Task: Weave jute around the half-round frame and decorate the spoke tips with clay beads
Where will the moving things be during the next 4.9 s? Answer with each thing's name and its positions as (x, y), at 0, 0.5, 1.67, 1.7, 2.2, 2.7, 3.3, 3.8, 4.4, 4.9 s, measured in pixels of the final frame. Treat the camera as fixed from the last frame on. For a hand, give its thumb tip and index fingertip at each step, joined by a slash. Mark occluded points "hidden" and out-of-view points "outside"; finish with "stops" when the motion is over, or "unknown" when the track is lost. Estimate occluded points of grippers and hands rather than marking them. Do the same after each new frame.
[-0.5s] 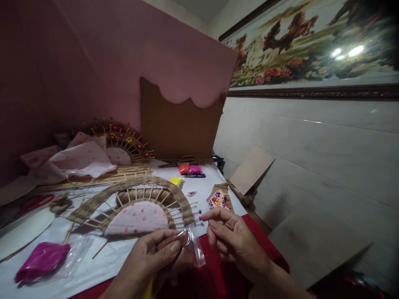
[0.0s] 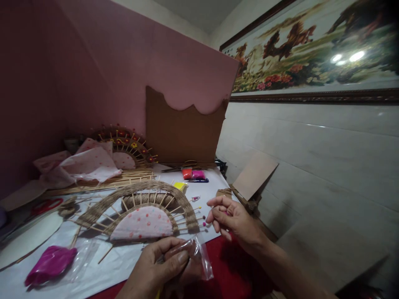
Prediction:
bag of brown clay: (193, 265) (193, 269) (154, 219) (154, 219) (154, 217) (154, 218) stops
small brown clay bead: hidden hidden (193, 183) (192, 183) (188, 182) (185, 183) stops
left hand: (190, 249)/(194, 252) (191, 253)/(195, 256) (153, 211)/(152, 205) (153, 211)/(152, 205) (153, 210)/(154, 205) (154, 209)/(154, 206) (155, 209)/(155, 206) stops
right hand: (212, 208)/(211, 208) (205, 194)/(202, 195) (192, 186)/(195, 183) (191, 185)/(195, 183) (189, 182)/(188, 181) (187, 185)/(185, 181) (185, 186)/(184, 184) (184, 186)/(183, 184) (188, 184)/(183, 184) (186, 188)/(180, 189)

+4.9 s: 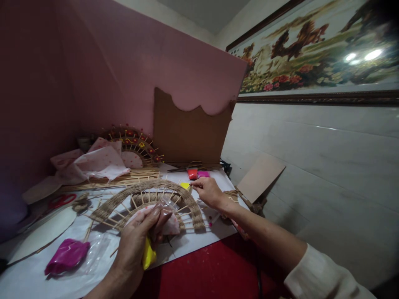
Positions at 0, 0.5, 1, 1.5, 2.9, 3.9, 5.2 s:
bag of brown clay: (163, 218) (163, 216) (163, 217) (163, 217) (181, 224) (191, 260) (193, 264)
bag of yellow clay: (148, 254) (148, 254) (149, 255) (148, 255) (154, 269) (153, 260) (164, 255)
left hand: (164, 207)/(166, 207) (165, 207)/(164, 206) (164, 207)/(165, 206) (163, 208)/(164, 205) (180, 219)/(180, 219) (164, 206)/(182, 213) (188, 235)/(185, 247)
right hand: (193, 187)/(187, 188) (191, 183)/(188, 183) (190, 185)/(187, 182) (192, 188)/(188, 187) (187, 229)/(188, 233) (193, 242)/(193, 234) (184, 222)/(186, 234)

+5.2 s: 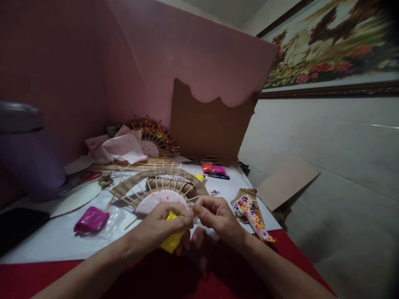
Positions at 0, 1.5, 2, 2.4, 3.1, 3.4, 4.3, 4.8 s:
bag of yellow clay: (173, 234) (176, 240) (176, 238) (175, 239) (182, 233) (180, 227) (176, 212) (178, 205)
left hand: (197, 219)/(195, 232) (203, 225)/(189, 236) (201, 224)/(188, 235) (202, 228)/(189, 236) (199, 241)/(194, 232) (196, 232)/(194, 210) (187, 221)/(181, 243) (183, 212)/(185, 195)
right hand: (195, 206)/(196, 219) (196, 226)/(198, 232) (197, 231)/(198, 233) (197, 229)/(198, 235) (193, 234)/(192, 236) (192, 230)/(195, 233) (196, 224)/(185, 213) (195, 215)/(187, 204)

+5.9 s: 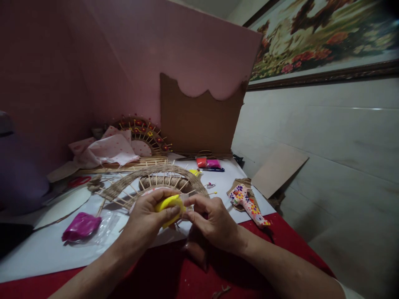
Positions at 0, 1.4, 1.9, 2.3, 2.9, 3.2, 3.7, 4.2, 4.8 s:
bag of yellow clay: (170, 209) (169, 213) (168, 211) (168, 210) (167, 210) (167, 208) (169, 213) (174, 237) (181, 264)
left hand: (185, 205)/(183, 197) (183, 207)/(181, 204) (181, 205)/(181, 202) (180, 204)/(179, 200) (179, 204)/(177, 200) (179, 202)/(177, 197) (182, 201)/(178, 201) (192, 225)/(189, 222) (200, 264)/(201, 255)
right hand: (185, 213)/(182, 208) (187, 207)/(185, 208) (200, 184)/(195, 192) (198, 187)/(197, 192) (192, 200)/(183, 195) (191, 208)/(177, 197) (192, 204)/(182, 197) (203, 177)/(200, 181) (206, 174)/(205, 176)

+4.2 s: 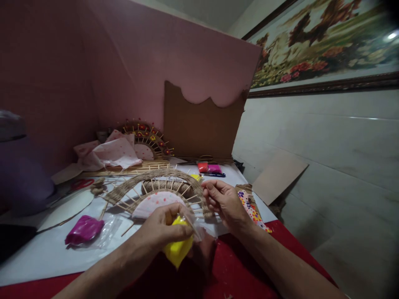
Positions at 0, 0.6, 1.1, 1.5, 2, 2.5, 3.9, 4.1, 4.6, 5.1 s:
bag of yellow clay: (179, 242) (186, 269) (186, 275) (186, 278) (185, 261) (164, 214) stops
small yellow clay bead: hidden hidden (208, 181) (205, 183) (209, 169) (197, 164) (188, 168) stops
left hand: (197, 230)/(193, 227) (205, 269)/(205, 260) (207, 278)/(207, 268) (205, 286)/(207, 272) (203, 255)/(202, 248) (174, 199)/(174, 197) (175, 203)/(176, 200) (175, 202)/(176, 200) stops
right hand: (207, 182)/(203, 186) (209, 180)/(208, 181) (210, 179)/(212, 184) (209, 182)/(209, 179) (207, 170)/(210, 173) (195, 164)/(198, 168) (187, 167)/(189, 170) (188, 167)/(189, 170) (192, 170)/(189, 170) (200, 159)/(198, 155)

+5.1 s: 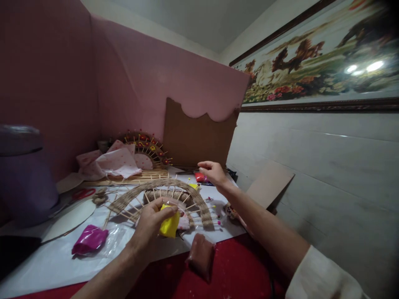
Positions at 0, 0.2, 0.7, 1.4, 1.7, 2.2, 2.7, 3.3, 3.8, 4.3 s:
bag of yellow clay: (169, 221) (168, 217) (169, 222) (173, 224) (174, 226) (174, 230) (171, 231) (176, 232) (182, 227) (184, 231)
small lump of magenta clay: hidden hidden hidden (233, 179) (225, 184) (209, 194) (230, 180) hidden hidden hidden
left hand: (178, 207)/(179, 206) (177, 199)/(175, 203) (179, 200)/(176, 206) (184, 202)/(180, 208) (188, 211)/(183, 210) (189, 217)/(186, 216) (186, 202)/(189, 216) (191, 209)/(190, 207) (187, 208)/(184, 216) (191, 213)/(187, 216)
right hand: (200, 170)/(198, 166) (212, 165)/(211, 160) (228, 174)/(228, 170) (228, 175)/(228, 172) (211, 188)/(208, 185) (211, 187)/(201, 190) (233, 174)/(227, 175) (197, 205)/(194, 208) (191, 207)/(193, 212) (189, 211)/(191, 216)

